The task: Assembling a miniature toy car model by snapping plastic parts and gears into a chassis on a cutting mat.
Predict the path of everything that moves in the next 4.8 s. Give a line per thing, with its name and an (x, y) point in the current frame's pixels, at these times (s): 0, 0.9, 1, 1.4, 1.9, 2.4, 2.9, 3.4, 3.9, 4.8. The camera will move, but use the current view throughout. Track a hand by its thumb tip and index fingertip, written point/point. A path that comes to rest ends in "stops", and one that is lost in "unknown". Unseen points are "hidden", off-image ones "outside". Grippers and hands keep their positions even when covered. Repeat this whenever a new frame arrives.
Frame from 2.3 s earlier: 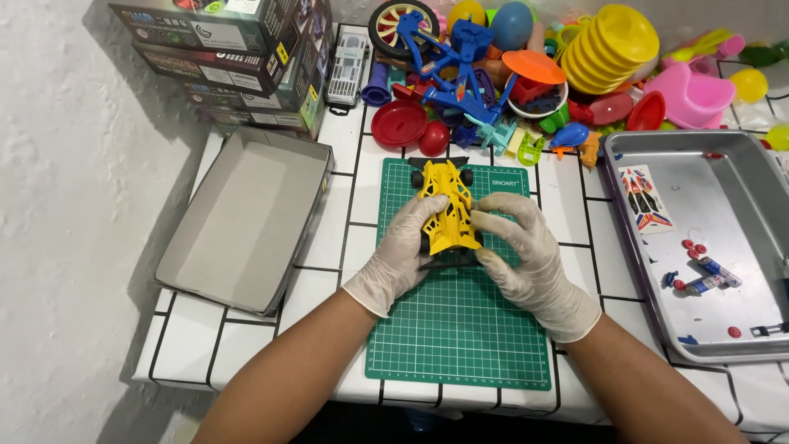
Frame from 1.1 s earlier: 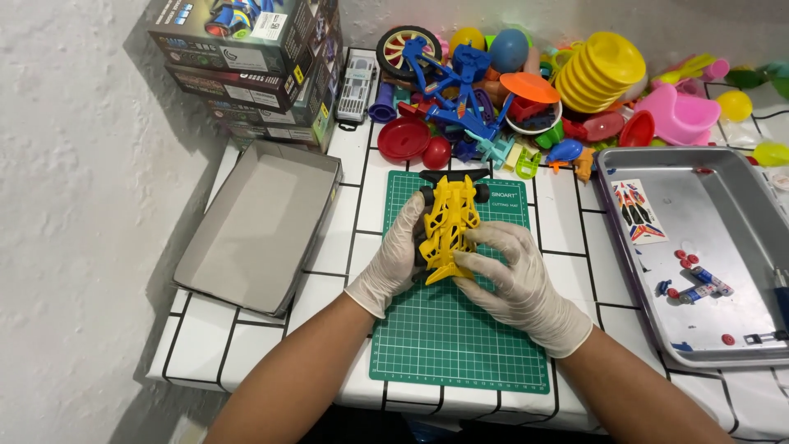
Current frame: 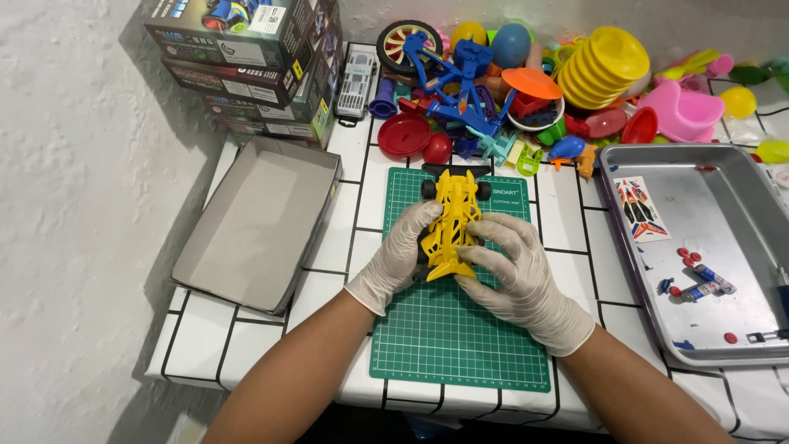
yellow toy car with black chassis: (452, 223) (452, 219) (456, 222) (457, 212) (456, 221) (454, 226) (467, 239) (495, 249) (488, 252) (483, 257)
small red roller: (683, 252) (683, 252) (683, 252) (683, 252) (683, 252) (683, 252) (683, 252) (672, 242) (659, 230) (531, 214)
left hand: (446, 200)/(462, 197) (465, 205)/(469, 196) (474, 210)/(476, 204) (470, 217)/(462, 201) (472, 217)/(466, 209) (464, 205)/(461, 206) (460, 217)/(475, 217) (484, 231)/(500, 234) (483, 230)/(500, 235) (491, 240)/(498, 233)
right hand: (454, 271)/(459, 251) (467, 238)/(463, 216) (463, 245)/(459, 221) (474, 236)/(480, 216) (468, 243)/(471, 213) (492, 214)/(484, 202) (717, 243)/(709, 240) (686, 256)/(679, 254) (658, 234)/(659, 221) (520, 221)/(525, 203)

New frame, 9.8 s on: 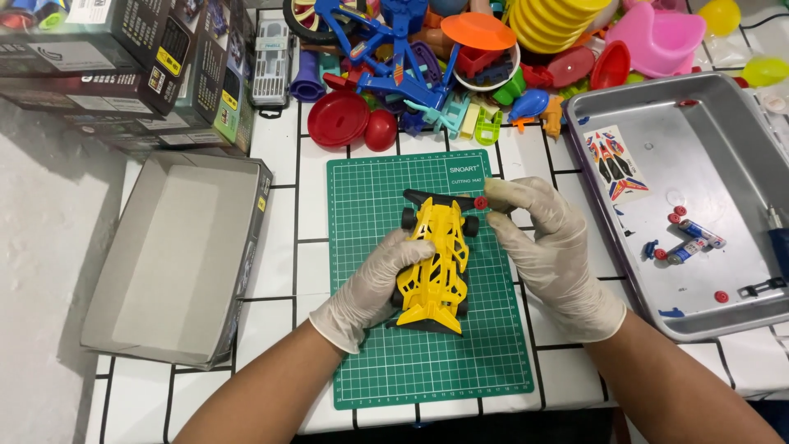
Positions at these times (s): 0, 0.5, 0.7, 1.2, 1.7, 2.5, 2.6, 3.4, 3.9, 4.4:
yellow toy car with black chassis: (434, 261) (437, 251) (437, 252) (440, 261) (445, 265) (443, 297) stops
small red roller: (481, 202) (472, 194) (475, 198) (488, 207) (494, 213) (509, 267) (510, 268) (510, 271) hidden hidden
small red roller: (679, 211) (679, 211) (679, 211) (679, 211) (679, 211) (485, 207) (473, 216) (453, 228) stops
left hand: (442, 252)/(450, 243) (442, 228)/(450, 221) (442, 232)/(449, 221) (438, 239)/(458, 238) (443, 241)/(464, 243) (463, 274)/(474, 278) stops
right hand: (479, 214)/(483, 186) (481, 207)/(486, 192) (513, 194)/(515, 172) (700, 218)/(695, 218) (678, 214)/(685, 215) (480, 216)/(475, 193) (471, 221)/(464, 200) (459, 228)/(445, 210) (451, 236)/(443, 213) (461, 229)/(439, 207)

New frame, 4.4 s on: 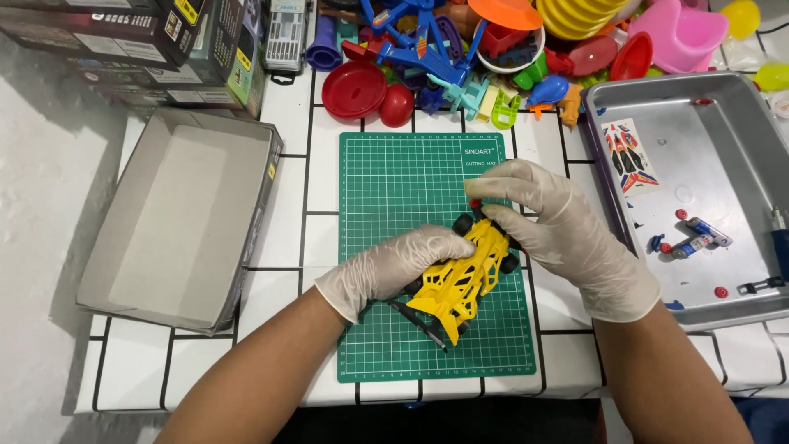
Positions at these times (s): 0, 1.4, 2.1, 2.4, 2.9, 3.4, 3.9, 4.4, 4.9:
left hand: (480, 255)/(491, 260) (489, 255)/(492, 262) (476, 251)/(487, 240) (475, 251)/(487, 238) (472, 251)/(490, 233) (474, 250)/(495, 231) (482, 253)/(496, 250) stops
right hand: (484, 208)/(465, 184) (494, 192)/(495, 179) (735, 254)/(719, 247) (705, 262)/(688, 245) (697, 258)/(683, 255) (677, 250)/(676, 243) (538, 239)/(540, 238) (529, 235)/(527, 238) (528, 235)/(527, 235)

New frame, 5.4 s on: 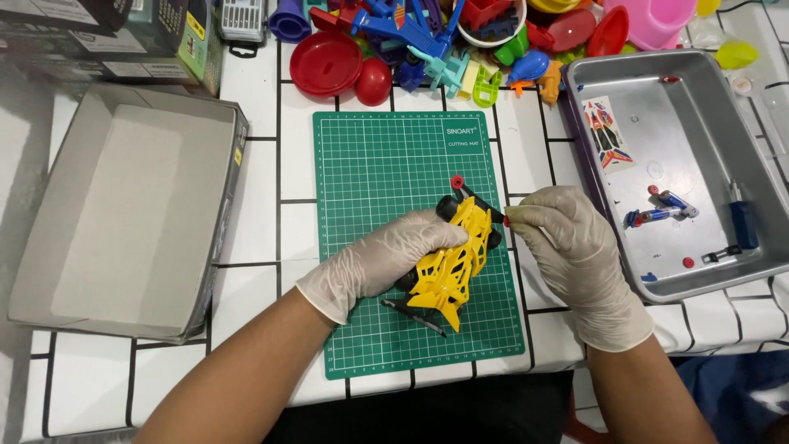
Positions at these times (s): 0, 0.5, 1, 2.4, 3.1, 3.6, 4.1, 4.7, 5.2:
small red roller: (456, 181) (459, 187) (464, 188) (465, 188) (465, 191) stops

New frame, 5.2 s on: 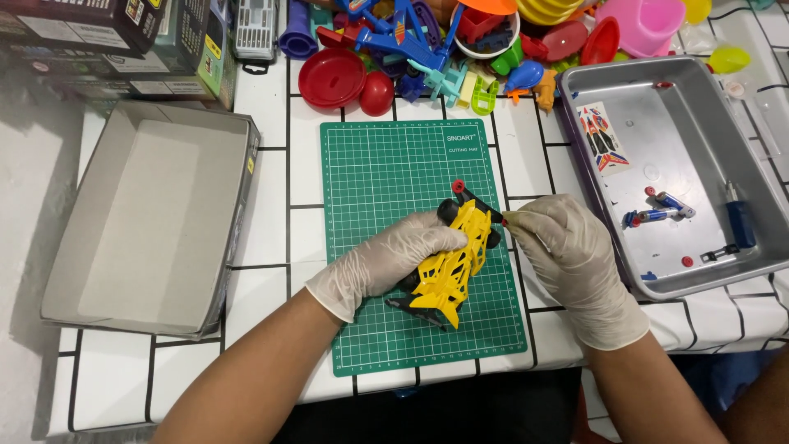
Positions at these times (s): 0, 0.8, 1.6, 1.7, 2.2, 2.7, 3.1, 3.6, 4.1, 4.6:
yellow toy car with black chassis: (451, 263) (474, 274) (501, 290) (502, 290) (494, 281) (457, 255) (446, 247) (433, 242) (431, 240) (333, 145)
small red roller: (504, 223) (520, 220) (550, 241) (552, 242) (542, 231) (501, 191) (497, 194) (484, 194) (482, 192) (347, 59)
small red roller: (459, 186) (472, 221) (509, 312) (513, 317) (500, 314) (403, 236) (318, 166) (318, 166) (318, 166) hidden
left hand: (475, 241)/(484, 240) (485, 287)/(508, 244) (501, 312)/(542, 229) (494, 319)/(543, 232) (483, 305)/(533, 220) (466, 243)/(481, 204) (461, 227)/(466, 209) (449, 226)/(458, 207) (449, 221)/(455, 203) (325, 112)/(331, 101)
right hand: (511, 220)/(514, 221) (519, 220)/(526, 217) (559, 231)/(561, 236) (560, 231)/(561, 237) (546, 239)/(538, 228) (561, 249)/(568, 219) (552, 252)/(555, 229) (471, 197)/(474, 173) (468, 201)/(476, 167) (440, 199)/(433, 165)

